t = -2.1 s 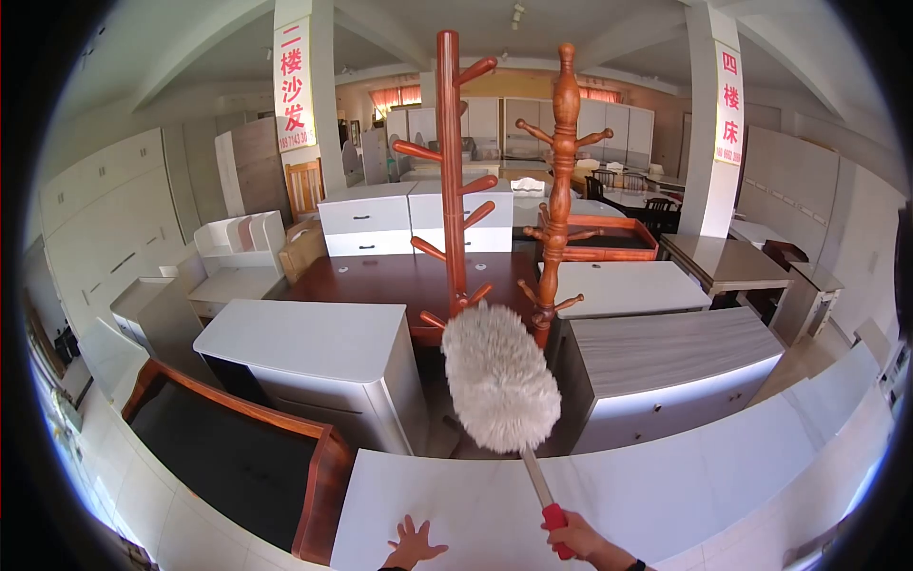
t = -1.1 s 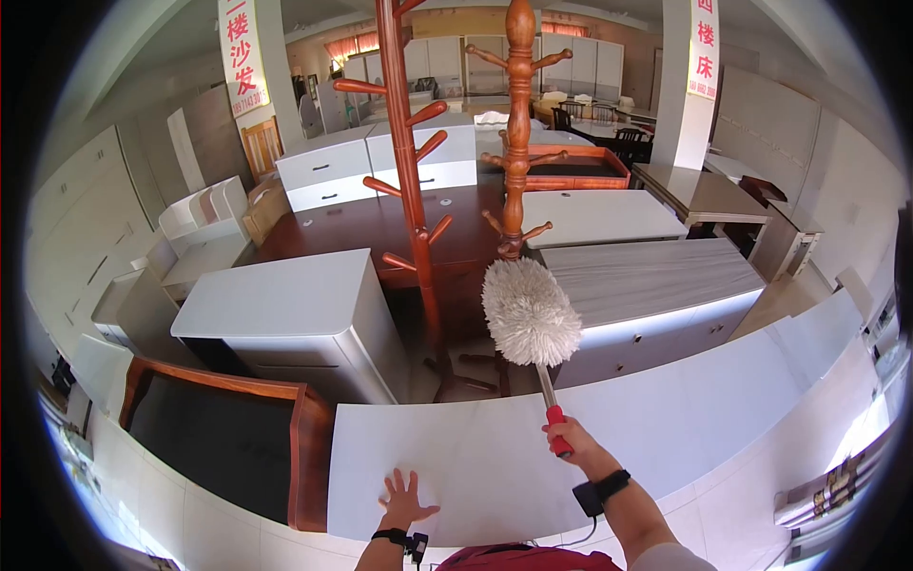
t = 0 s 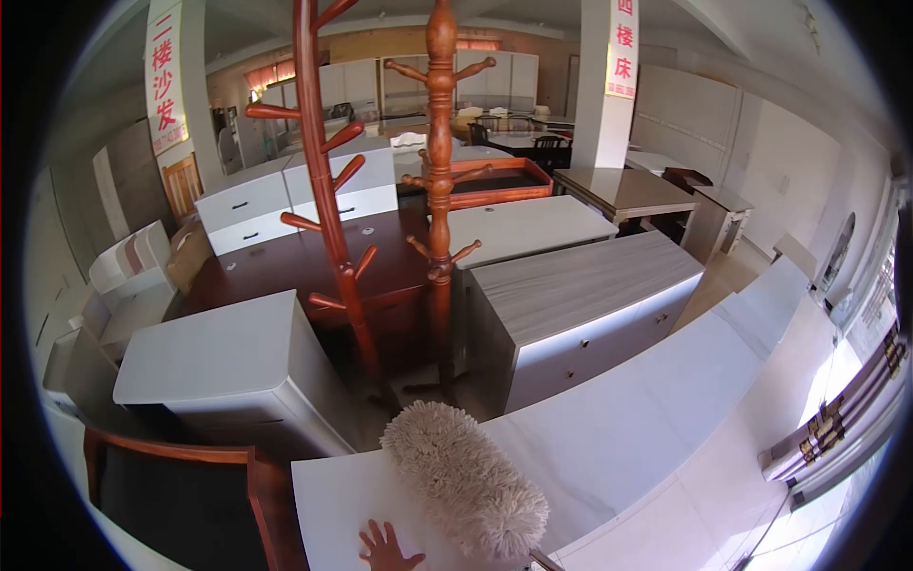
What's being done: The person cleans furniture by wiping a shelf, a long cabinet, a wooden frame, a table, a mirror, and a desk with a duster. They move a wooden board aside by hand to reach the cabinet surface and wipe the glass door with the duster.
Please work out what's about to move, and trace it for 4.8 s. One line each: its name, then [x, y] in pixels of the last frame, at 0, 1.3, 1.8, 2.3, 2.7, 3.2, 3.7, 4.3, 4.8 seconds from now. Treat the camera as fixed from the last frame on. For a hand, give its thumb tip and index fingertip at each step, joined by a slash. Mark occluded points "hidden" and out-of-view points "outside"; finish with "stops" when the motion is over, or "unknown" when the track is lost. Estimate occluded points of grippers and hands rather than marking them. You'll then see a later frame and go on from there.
white fluffy duster with red handle: hidden [759, 410] [682, 422] [726, 396] [759, 349] [778, 310] [713, 254] [613, 311] [653, 279]
left hand: [424, 558]/[386, 523] [581, 561]/[569, 545] [713, 497]/[722, 476] [741, 432]/[740, 428] [771, 384]/[773, 383] [771, 359]/[777, 335] [708, 391]/[697, 386] stops

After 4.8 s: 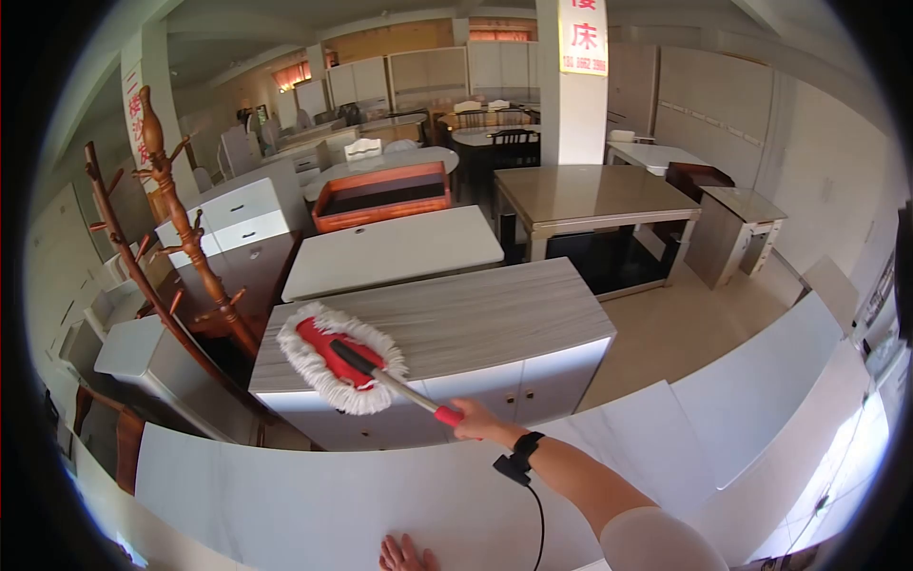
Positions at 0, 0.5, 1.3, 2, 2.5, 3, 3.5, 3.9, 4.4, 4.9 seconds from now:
white fluffy duster with red handle: [359, 365] [692, 364] [734, 405] [763, 437] [805, 387] [806, 352] [766, 420] [803, 368] [825, 367] [811, 365]
right hand: [458, 433]/[450, 411] [687, 461]/[692, 456] unknown

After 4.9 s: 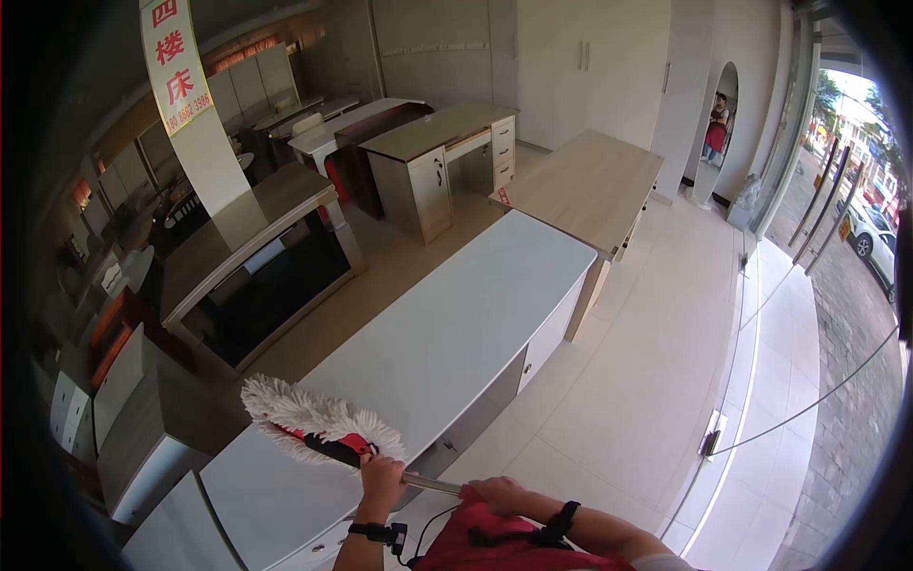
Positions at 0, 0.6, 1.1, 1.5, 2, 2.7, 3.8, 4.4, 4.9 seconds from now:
white fluffy duster with red handle: [342, 443] [565, 271] [564, 237] [565, 245] [630, 196] [658, 157] [625, 208] [663, 164] [723, 186]
left hand: [417, 473]/[402, 475] [597, 315]/[597, 316] [596, 280]/[596, 279] [602, 273]/[599, 271] [658, 223]/[658, 223] [677, 182]/[674, 173] [648, 243]/[644, 250] [671, 186]/[664, 188] [698, 179]/[693, 182]
right hand: [487, 501]/[473, 491] [649, 363]/[639, 353] [651, 309]/[641, 305] [653, 281]/[643, 279] [698, 246]/[690, 245] [691, 195]/[689, 191] [668, 202]/[655, 204] [713, 197]/[707, 196] [731, 202]/[730, 200]

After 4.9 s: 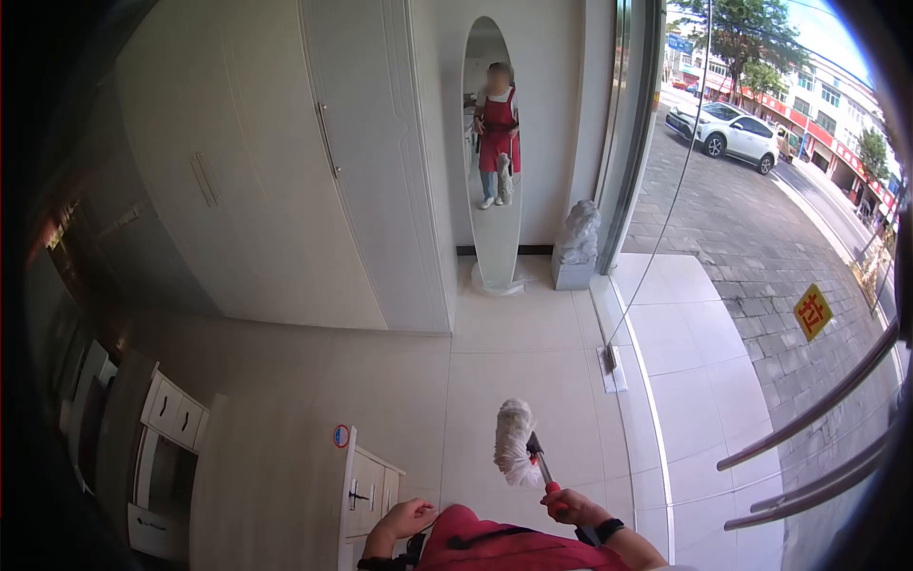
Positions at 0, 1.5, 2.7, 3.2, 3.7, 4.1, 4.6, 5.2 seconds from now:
white fluffy duster with red handle: [524, 450] [551, 220] [564, 216] [547, 219] [562, 156] [511, 64] [509, 78] [506, 95]
left hand: [436, 516]/[430, 509] [452, 278]/[450, 281] [448, 258]/[444, 263] [448, 264]/[446, 267] [486, 217]/[486, 219] [526, 111]/[534, 100] unknown
right hand: [550, 518]/[548, 508] [560, 259]/[560, 252] [570, 260]/[572, 258] [555, 254]/[555, 251] [574, 217]/[574, 210] [536, 157]/[537, 147] unknown

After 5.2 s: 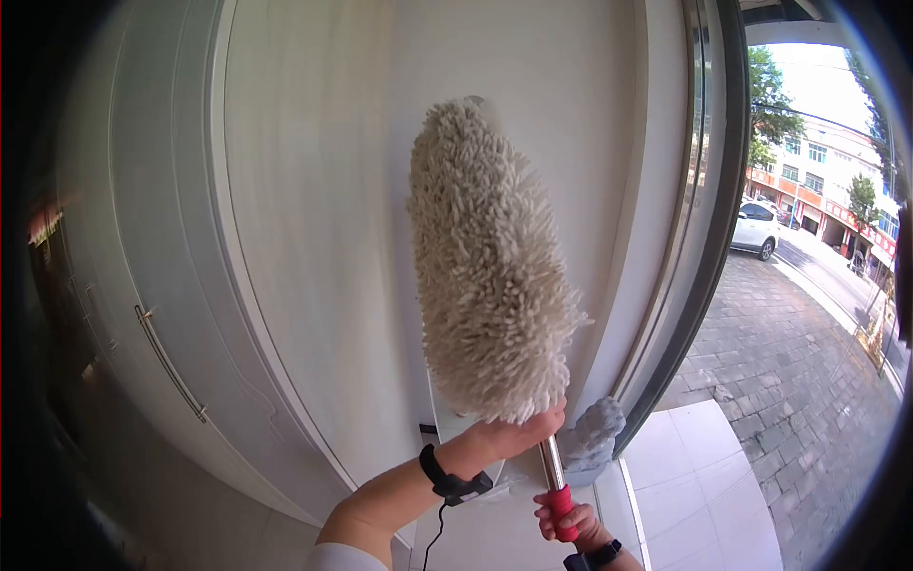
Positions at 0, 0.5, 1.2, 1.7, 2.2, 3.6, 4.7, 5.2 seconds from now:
white fluffy duster with red handle: [496, 293] [480, 396] [519, 364] [509, 420] [474, 467] [495, 463] hidden hidden
left hand: [545, 417]/[539, 416] [511, 476]/[504, 478] [531, 464]/[530, 462] [417, 506]/[423, 491] [351, 525]/[351, 513] [360, 536]/[360, 529] unknown
right hand: [570, 524]/[536, 499] [512, 553]/[518, 540] [518, 547]/[520, 531] outside/[511, 554] outside/[475, 570] [517, 514]/[515, 512] unknown

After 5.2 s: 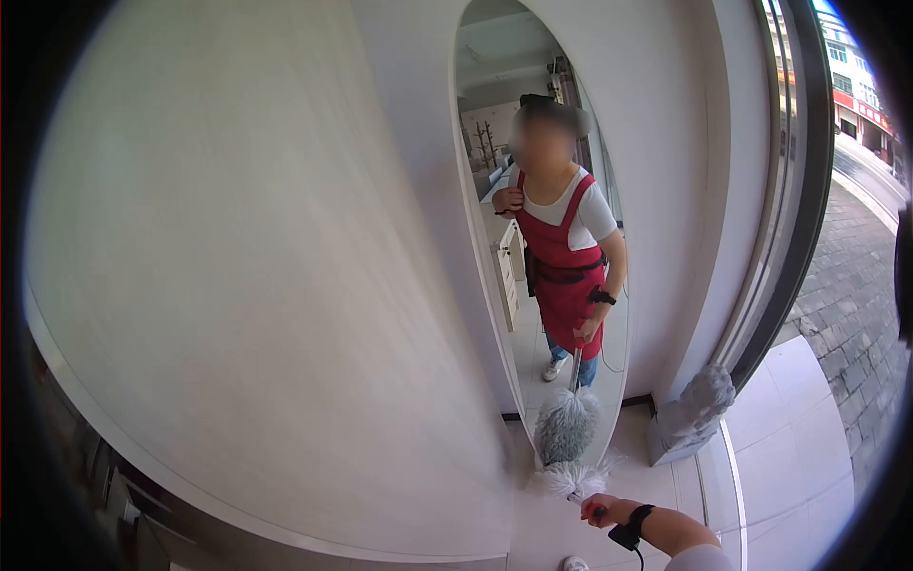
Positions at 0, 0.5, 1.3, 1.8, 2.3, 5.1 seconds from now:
white fluffy duster with red handle: hidden [603, 525] hidden hidden [635, 519] hidden

